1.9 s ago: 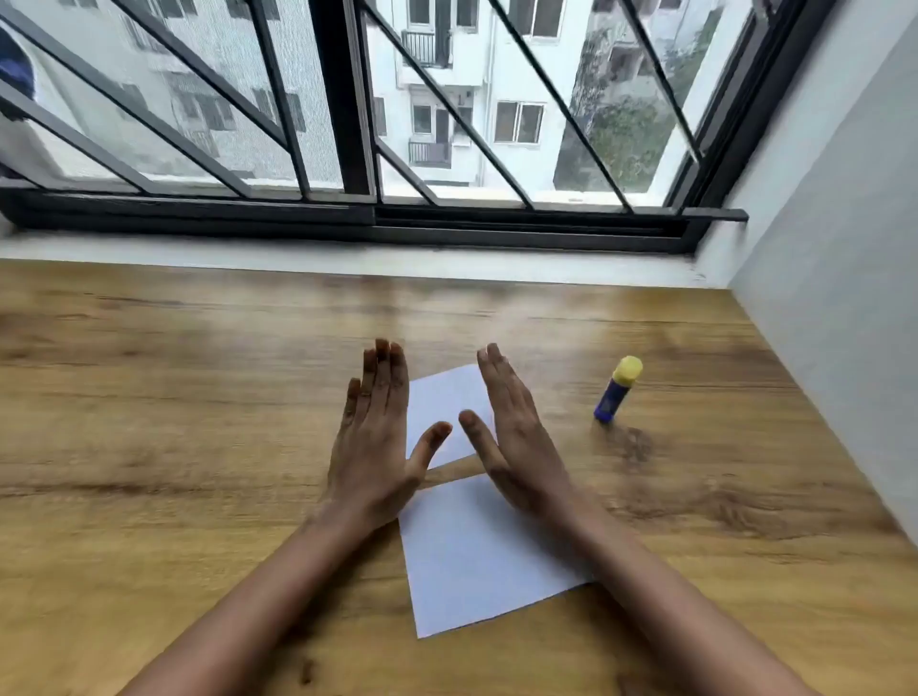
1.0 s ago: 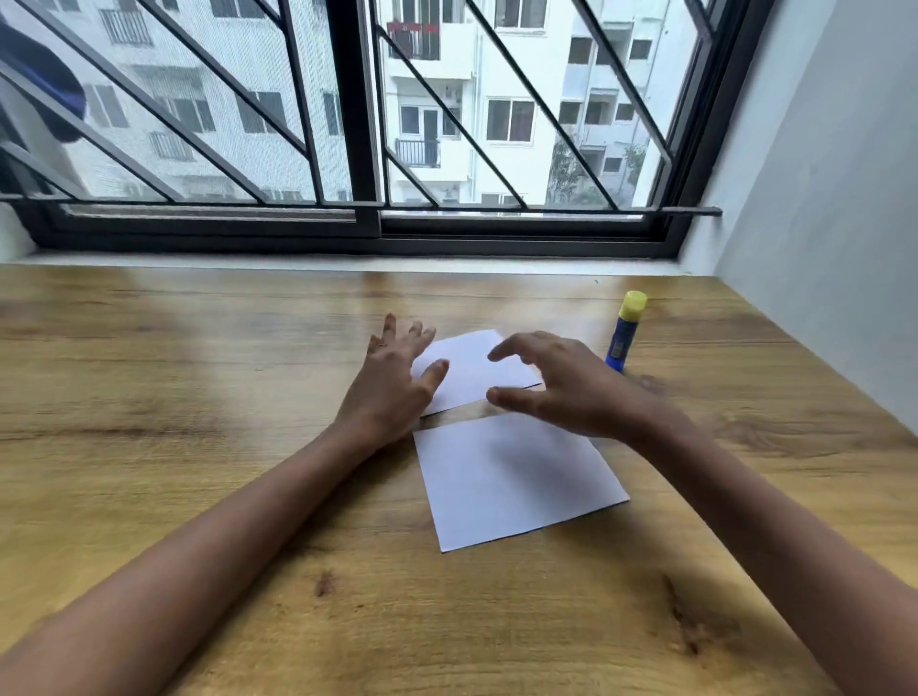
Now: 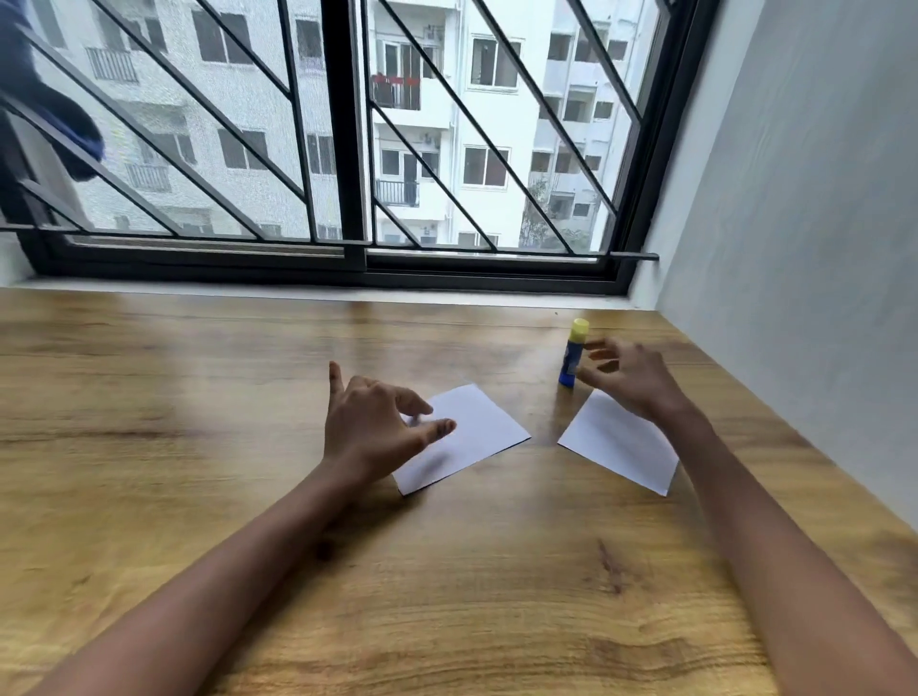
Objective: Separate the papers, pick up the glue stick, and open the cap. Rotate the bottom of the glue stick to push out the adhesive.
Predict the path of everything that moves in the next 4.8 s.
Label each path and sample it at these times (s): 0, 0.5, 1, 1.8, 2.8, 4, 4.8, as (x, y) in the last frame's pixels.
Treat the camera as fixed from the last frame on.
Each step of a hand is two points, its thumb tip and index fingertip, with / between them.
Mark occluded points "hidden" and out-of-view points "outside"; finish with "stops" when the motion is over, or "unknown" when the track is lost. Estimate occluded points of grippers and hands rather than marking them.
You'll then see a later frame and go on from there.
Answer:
white paper sheet: (459, 435) (434, 443) stops
blue glue stick: (571, 359) (494, 361) (419, 387) (473, 377) (426, 353) stops
yellow glue cap: (578, 330) (480, 317) (377, 351) (332, 397) (332, 397) (332, 397) hidden
left hand: (462, 417)/(434, 403) (402, 363)/(417, 345) (378, 344)/(386, 338) (372, 375)/(352, 340) (424, 349)/(422, 339) (415, 342)/(420, 330) (416, 343)/(420, 331)
right hand: (574, 369)/(584, 346) (481, 338)/(465, 353) (408, 397)/(409, 400) (453, 375)/(465, 381) (441, 373)/(434, 374) (456, 343)/(437, 384) (452, 350)/(441, 369)

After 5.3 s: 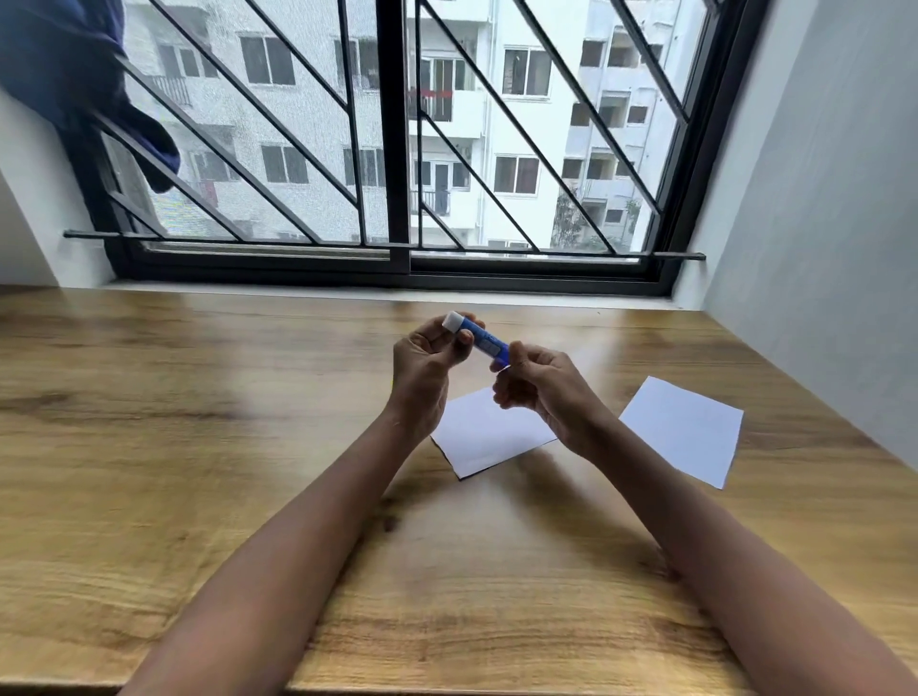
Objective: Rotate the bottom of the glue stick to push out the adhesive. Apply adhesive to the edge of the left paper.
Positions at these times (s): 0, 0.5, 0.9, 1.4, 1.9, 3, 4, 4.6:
blue glue stick: (480, 339) (482, 340) (481, 339) (479, 341) (483, 342) (522, 355) (461, 384) (459, 387)
left hand: (470, 335)/(475, 323) (471, 337)/(475, 325) (471, 335)/(475, 324) (471, 338)/(475, 327) (472, 341)/(474, 327) (451, 431)/(452, 377) stops
right hand: (505, 345)/(490, 366) (506, 342)/(492, 374) (501, 352)/(498, 364) (500, 355)/(491, 365) (497, 361)/(498, 358) (519, 347)/(503, 346) (442, 394)/(449, 393) (435, 397)/(444, 395)

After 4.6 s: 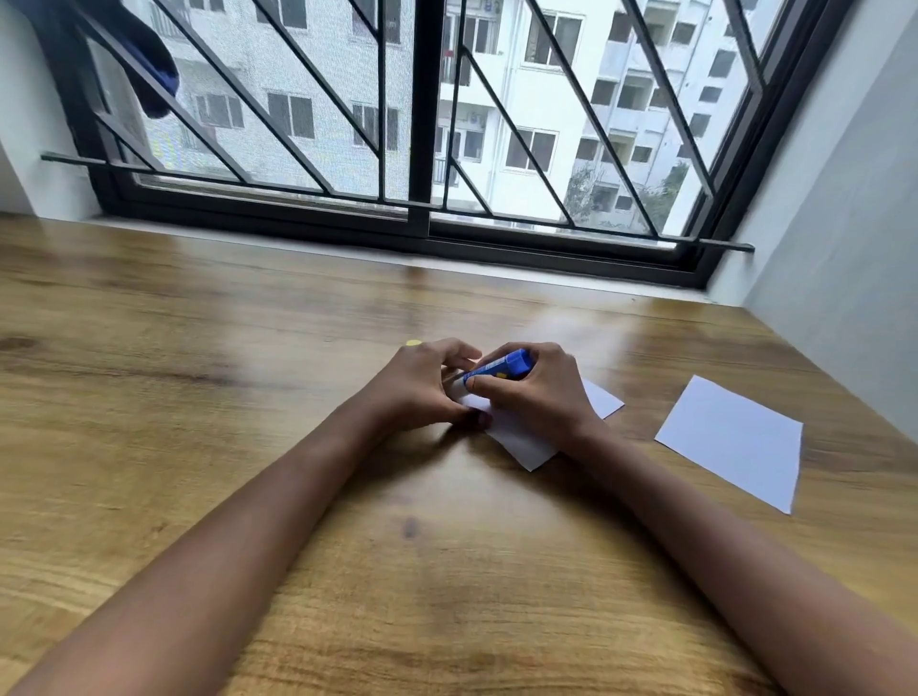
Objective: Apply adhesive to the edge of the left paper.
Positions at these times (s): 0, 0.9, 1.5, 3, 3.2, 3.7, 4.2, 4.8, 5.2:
blue glue stick: (493, 372) (513, 360) (532, 354) (577, 339) (579, 340) (584, 340) (610, 352) (656, 380) (668, 385)
left hand: (483, 422)/(483, 358) (491, 423)/(481, 352) (492, 425)/(481, 349) (529, 414)/(535, 393) (524, 417)/(550, 373) (522, 416)/(546, 382) (521, 417)/(544, 385) (522, 420)/(545, 388) (528, 423)/(548, 389)
right hand: (467, 381)/(474, 378) (488, 375)/(495, 372) (508, 365)/(518, 363) (555, 342)/(565, 345) (559, 341)/(567, 345) (560, 351)/(576, 356) (580, 364)/(595, 371) (622, 391)/(643, 393) (636, 399)/(642, 401)

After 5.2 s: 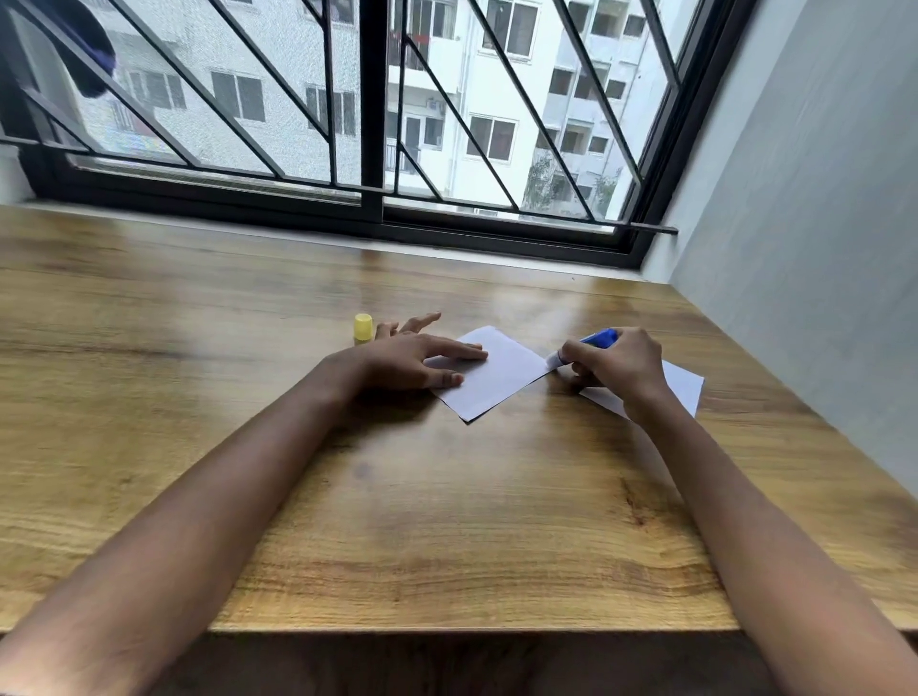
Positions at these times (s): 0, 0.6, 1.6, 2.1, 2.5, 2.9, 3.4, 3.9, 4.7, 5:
white paper sheet: (486, 370) (486, 370) (486, 370) (486, 370) (486, 370) (486, 370) (486, 370) (469, 373) (463, 355) (463, 355)
blue glue stick: (587, 344) (532, 357) (499, 381) (521, 368) (546, 355) (565, 346) (585, 338) (593, 320) (486, 367) (479, 370)
left hand: (469, 383)/(488, 354) (461, 376)/(485, 346) (461, 377)/(481, 346) (461, 379)/(484, 351) (461, 378)/(483, 351) (461, 377)/(484, 350) (465, 378)/(486, 350) (488, 357)/(485, 328) (472, 367)/(465, 343) (473, 366)/(465, 344)
right hand: (561, 358)/(566, 359) (508, 369)/(508, 368) (479, 397)/(479, 391) (503, 384)/(504, 380) (528, 371)/(527, 368) (548, 358)/(548, 357) (565, 350)/(570, 349) (571, 319)/(581, 320) (465, 381)/(470, 377) (456, 381)/(462, 376)

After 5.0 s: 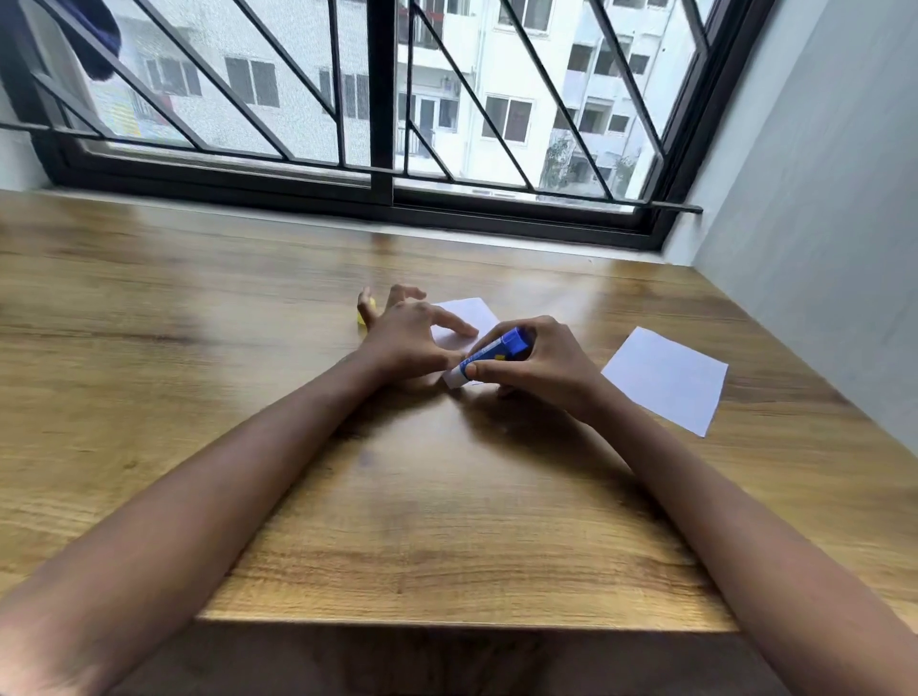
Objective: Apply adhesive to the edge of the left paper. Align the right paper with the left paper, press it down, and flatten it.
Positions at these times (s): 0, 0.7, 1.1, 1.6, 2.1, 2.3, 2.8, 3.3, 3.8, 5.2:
white paper sheet: (466, 336) (466, 336) (466, 336) (466, 336) (477, 342) (476, 343) (481, 344) (478, 345) (478, 346) (478, 310)
blue glue stick: (488, 356) (533, 346) (566, 337) (619, 296) (606, 266) (588, 267) (576, 266) stops
left hand: (482, 351)/(475, 329) (485, 356)/(475, 328) (485, 356)/(475, 329) (484, 357)/(474, 330) (463, 346)/(487, 330) (445, 349)/(488, 332) (435, 344)/(488, 330) (443, 340)/(470, 292) (449, 340)/(458, 272) (460, 313)/(453, 287)
right hand: (464, 367)/(470, 362) (505, 361)/(509, 356) (536, 354)/(539, 351) (569, 321)/(567, 315) (584, 290)/(597, 276) (574, 293)/(591, 274) (568, 286)/(611, 266) (490, 303)/(524, 281) (483, 300)/(525, 286) (629, 348)/(668, 326)

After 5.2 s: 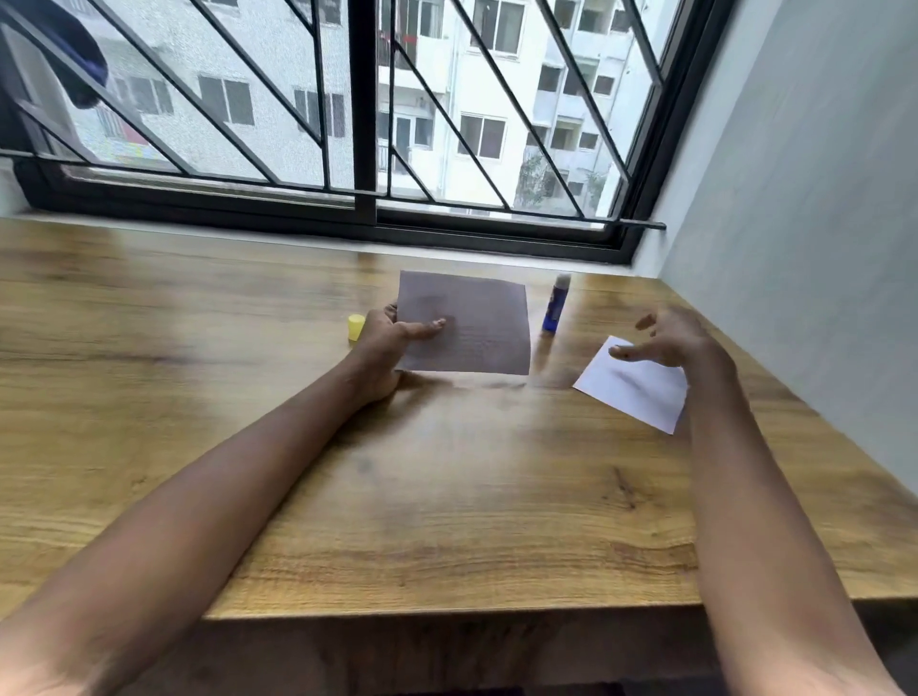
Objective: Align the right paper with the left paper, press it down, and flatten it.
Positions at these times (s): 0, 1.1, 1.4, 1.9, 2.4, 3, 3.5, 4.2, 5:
white paper sheet: (463, 324) (457, 335) (460, 358) (461, 372) (460, 375) (461, 345) stops
white paper sheet: (634, 383) (546, 249) (480, 307) (466, 326) (463, 327) (461, 333) (459, 332) (459, 329) (464, 337)
left hand: (446, 327)/(439, 303) (410, 284)/(431, 279) (383, 283)/(433, 291) (383, 280)/(432, 288) (383, 278)/(431, 289) (400, 297)/(429, 289) (398, 294)/(426, 286) (395, 293)/(421, 291) (404, 292)/(422, 292)
right hand: (603, 355)/(637, 334) (592, 245)/(585, 237) (511, 305)/(513, 293) (495, 319)/(495, 307) (492, 322)/(493, 313) (487, 322)/(494, 309) (506, 323)/(526, 308) (512, 348)/(517, 348) (496, 279)/(499, 265)

